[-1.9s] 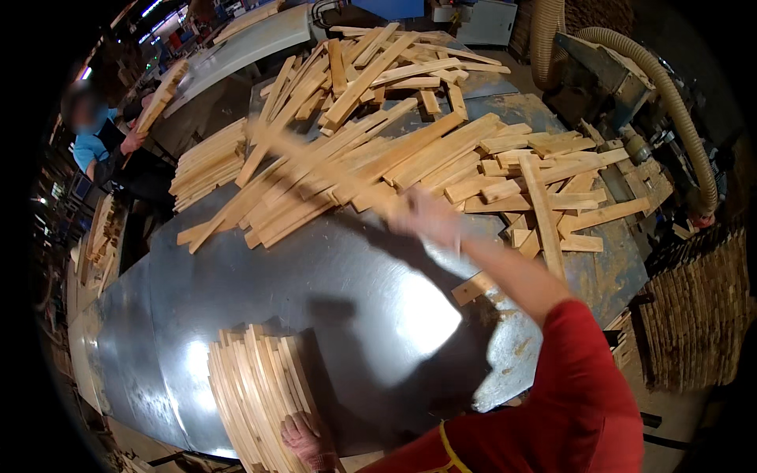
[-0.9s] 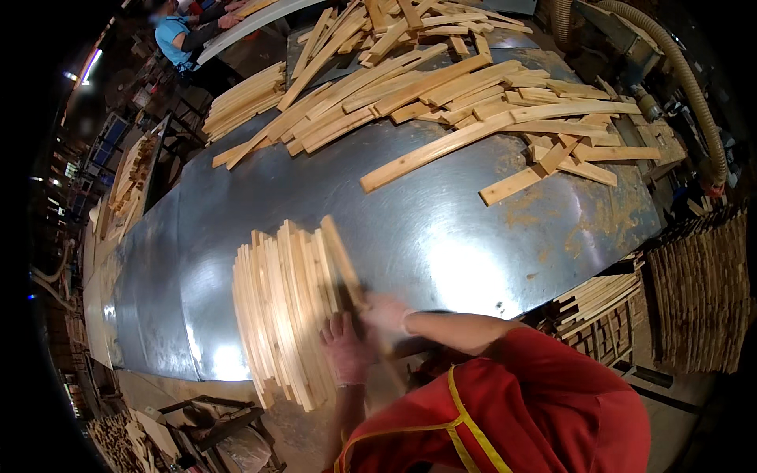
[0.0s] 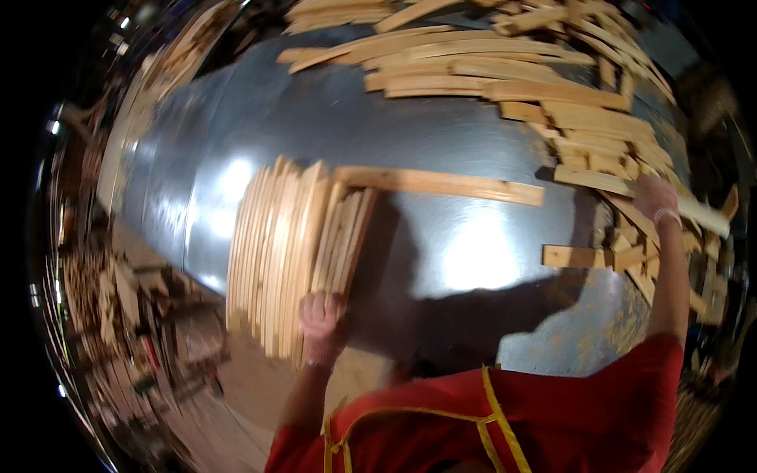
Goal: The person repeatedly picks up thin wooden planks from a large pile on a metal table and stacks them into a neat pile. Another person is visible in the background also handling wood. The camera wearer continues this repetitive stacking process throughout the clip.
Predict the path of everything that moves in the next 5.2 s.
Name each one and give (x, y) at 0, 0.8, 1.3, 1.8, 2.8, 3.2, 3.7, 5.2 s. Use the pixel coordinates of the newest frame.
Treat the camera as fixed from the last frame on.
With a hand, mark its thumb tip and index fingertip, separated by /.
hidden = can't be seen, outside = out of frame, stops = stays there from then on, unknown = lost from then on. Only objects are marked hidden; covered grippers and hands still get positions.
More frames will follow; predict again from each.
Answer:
thin wooden plank: (358, 242) (358, 242) (402, 264) (387, 249) (379, 264) (295, 215) (269, 221) hidden
thin wooden plank: (642, 194) (414, 260) (392, 276) (377, 259) (379, 274) (298, 219) (274, 226) hidden
thin wooden plank: (440, 183) (440, 183) (440, 183) (440, 183) (440, 183) (440, 183) (411, 178) (268, 235)
left hand: (343, 306)/(336, 296) (295, 355)/(287, 355) (344, 348)/(344, 339) (361, 270)/(331, 257) (302, 318)/(296, 301) (304, 299)/(280, 276) (273, 294)/(261, 274) (305, 313)/(292, 279)
right hand: (635, 190)/(637, 188) (411, 271)/(436, 235) (384, 271)/(404, 242) (370, 260)/(388, 222) (378, 301)/(415, 270) (291, 289)/(310, 264) (402, 170)/(415, 148) (345, 172)/(351, 159)

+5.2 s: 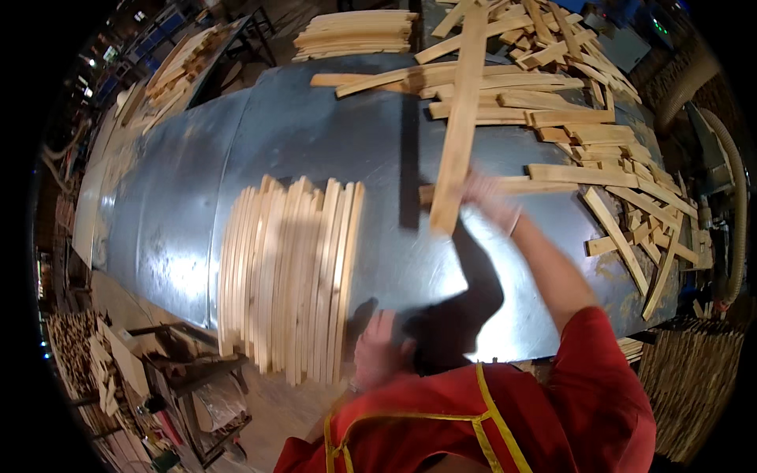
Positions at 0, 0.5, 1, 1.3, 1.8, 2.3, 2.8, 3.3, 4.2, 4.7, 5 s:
thin wooden plank: (460, 118) (584, 32) hidden hidden hidden hidden hidden hidden hidden hidden hidden
thin wooden plank: (503, 186) (530, 203) (402, 241) (421, 254) (356, 262) (351, 296) (351, 296) hidden hidden hidden hidden
thin wooden plank: hidden (463, 229) (384, 270) (394, 278) (345, 257) (341, 291) (341, 291) hidden hidden hidden hidden
thin wooden plank: (617, 240) (617, 240) (617, 240) (617, 240) (617, 240) (552, 245) (414, 272) (367, 280) hidden hidden hidden
knotted wooden plank: (615, 242) (615, 242) (615, 242) (615, 242) (620, 247) (547, 252) (407, 272) (360, 281) hidden hidden hidden
thin wooden plank: hidden hidden hidden hidden hidden (569, 176) (569, 176) (569, 176) (362, 297) (357, 290) (357, 290)
thin wooden plank: hidden hidden hidden hidden hidden hidden hidden hidden (336, 273) (427, 228) (577, 49)
left hand: (411, 344)/(392, 312) (332, 314)/(318, 290) (394, 314)/(397, 300) (393, 313)/(387, 303) (339, 298)/(324, 282) (485, 303)/(470, 267) (405, 327)/(389, 307) (327, 372)/(304, 367) (332, 372)/(324, 367) (447, 346)/(423, 316) (448, 335)/(428, 311)
right hand: (452, 193)/(446, 182) (482, 236)/(473, 218) (425, 293)/(426, 263) (398, 303)/(397, 296) (577, 249)/(579, 233) (553, 259)/(554, 231) (430, 263)/(436, 245) (534, 191)/(535, 160) (387, 298)/(395, 271) (426, 282)/(421, 270) (561, 105)/(553, 101)

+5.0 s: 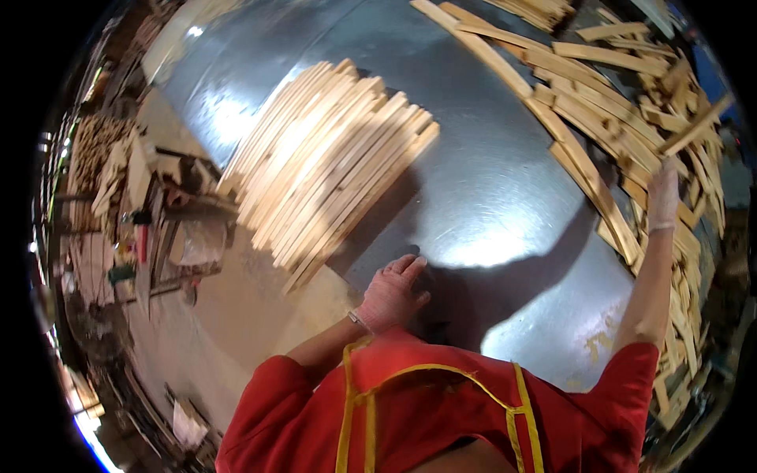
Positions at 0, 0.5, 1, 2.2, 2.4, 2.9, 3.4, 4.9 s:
thin wooden plank: (591, 189) (560, 194) (373, 200) (383, 188) (383, 188) (383, 188) hidden hidden
thin wooden plank: hidden (555, 236) (528, 246) (387, 173) (492, 201) hidden hidden hidden
thin wooden plank: hidden hidden (582, 242) (582, 242) (582, 242) (553, 224) (556, 263) (355, 218)
thin wooden plank: hidden hidden hidden hidden hidden (384, 194) (398, 194) (313, 159)
left hand: (424, 297)/(421, 263) (325, 266)/(304, 243) (299, 268)/(309, 273) (347, 274)/(337, 241) (395, 291)/(384, 251) (338, 255)/(342, 234) (365, 258)/(361, 223) (297, 234)/(273, 195)
right hand: (653, 163)/(649, 155) (564, 238)/(580, 212) (370, 226)/(388, 212) (384, 214)/(382, 209) (453, 211)/(447, 211) (529, 201)/(546, 181) (516, 241)/(535, 217) (358, 210)/(386, 207)

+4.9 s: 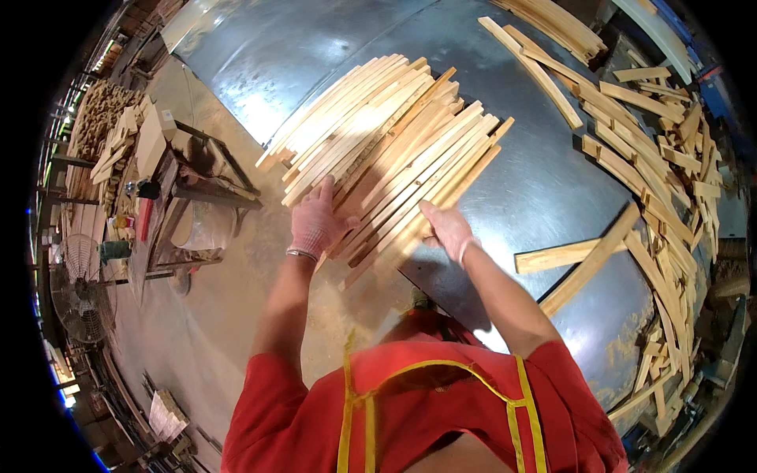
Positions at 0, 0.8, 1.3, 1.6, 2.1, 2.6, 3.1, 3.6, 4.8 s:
thin wooden plank: (381, 148) (364, 148) (364, 148) (364, 148) (364, 148) (364, 148) (364, 148) (371, 138) hidden
thin wooden plank: (570, 253) (552, 221) (558, 176) (490, 220) (462, 196) (457, 197) hidden hidden hidden
thin wooden plank: (591, 263) (591, 263) (591, 263) (591, 263) (554, 231) (494, 219) (454, 212) hidden hidden
thin wooden plank: hidden hidden (479, 201) (464, 208) (451, 195) (448, 195) hidden hidden hidden
thin wooden plank: hidden hidden hidden hidden (660, 303) (634, 247) (560, 216) (456, 221) hidden
thin wooden plank: hidden hidden (616, 292) (616, 292) (616, 292) (616, 292) (616, 292) (616, 292) (495, 197)
left hand: (355, 223)/(332, 177) (368, 206)/(363, 170) (470, 260)/(467, 228) (449, 251)/(442, 231) (439, 267)/(435, 231) (443, 267)/(438, 251) (384, 242)/(376, 212) (336, 216)/(310, 188) (438, 274)/(430, 257)
right hand: (425, 206)/(445, 207) (560, 257)/(562, 243) (566, 225)/(569, 210) (469, 277)/(470, 258) (535, 241)/(555, 233) (611, 250)/(628, 223) (557, 223)/(565, 216) (489, 228)/(498, 223) (462, 272)/(461, 241)

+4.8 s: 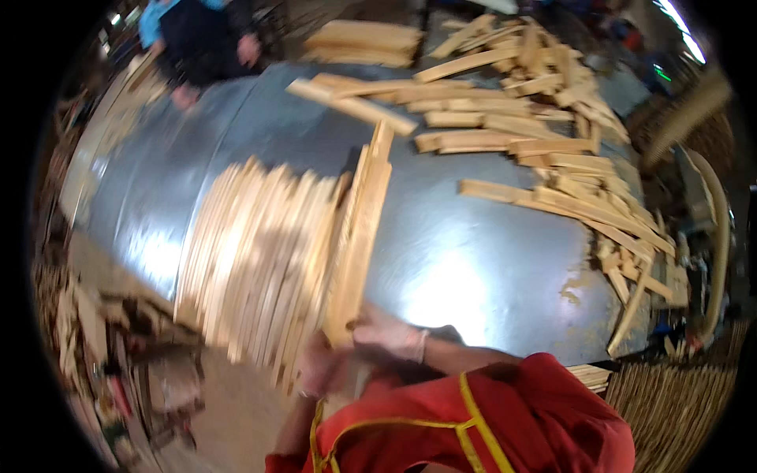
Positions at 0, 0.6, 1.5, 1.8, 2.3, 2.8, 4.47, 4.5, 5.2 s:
thin wooden plank: (361, 248) (348, 269) hidden hidden hidden hidden hidden hidden hidden
thin wooden plank: (526, 197) (505, 189) (364, 272) (364, 266) (364, 266) hidden hidden hidden hidden
thin wooden plank: hidden (529, 204) (529, 204) (529, 204) (472, 263) (364, 294) (372, 287) (376, 286) (354, 277)
thin wooden plank: hidden hidden hidden hidden hidden (355, 265) (315, 250) (319, 241) (266, 250)
left hand: (350, 337)/(340, 325) (431, 341)/(414, 303) (375, 352)/(350, 324) (347, 342)/(340, 317) (343, 339)/(341, 320) (332, 344)/(328, 321) (307, 314)/(304, 308) (306, 316)/(303, 312) (268, 335)/(246, 320)
right hand: (361, 329)/(353, 301) (525, 199)/(531, 165) (357, 307)/(364, 283) (477, 224)/(480, 199) (463, 251)/(468, 250) (372, 296)/(376, 292) (369, 289)/(383, 267) (370, 289)/(383, 267) (493, 215)/(496, 195)

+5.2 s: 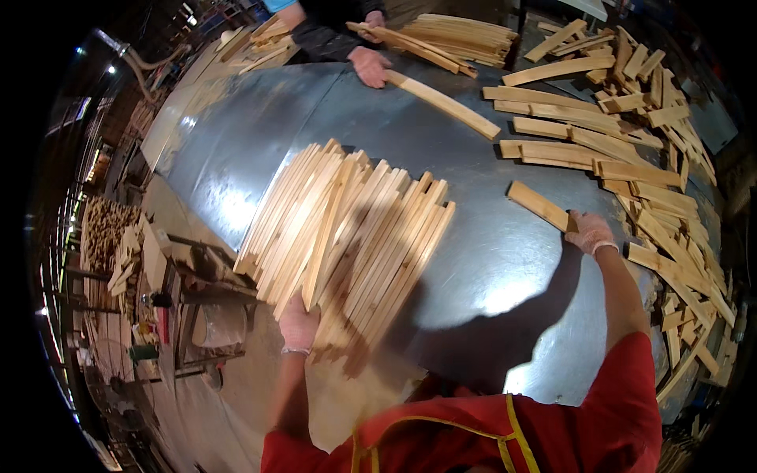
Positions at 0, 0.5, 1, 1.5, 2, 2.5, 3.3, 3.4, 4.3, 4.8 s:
thin wooden plank: (565, 221) (418, 277) (406, 274) hidden hidden hidden hidden hidden hidden hidden
thin wooden plank: (674, 278) (674, 278) (678, 282) (658, 292) (611, 300) (444, 290) (429, 287) (429, 287) (429, 287) hidden
thin wooden plank: hidden hidden (673, 247) (673, 247) (662, 242) (530, 293) (651, 119) (673, 89) hidden hidden
thin wooden plank: hidden hidden hidden (614, 227) (614, 227) (614, 227) (614, 227) (614, 227) (581, 224) (482, 282)
thin wooden plank: hidden hidden hidden hidden hidden hidden (660, 277) (660, 277) (565, 322) (503, 316)
left hand: (314, 309)/(297, 291) (395, 327)/(384, 296) (421, 333)/(421, 301) (538, 341)/(556, 304) (539, 322)/(542, 310) (401, 372)/(402, 364) (473, 370)/(474, 351) (485, 367)/(485, 350) (479, 362)/(481, 340) (468, 337)/(455, 316)
right hand: (563, 235)/(570, 214) (412, 288)/(424, 280) (646, 264)/(648, 246) (627, 288)/(625, 282) (659, 252)/(660, 229) (536, 269)/(534, 273) (624, 168)/(621, 173) (643, 171)/(649, 154) (578, 246)/(587, 223) (465, 385)/(462, 367)

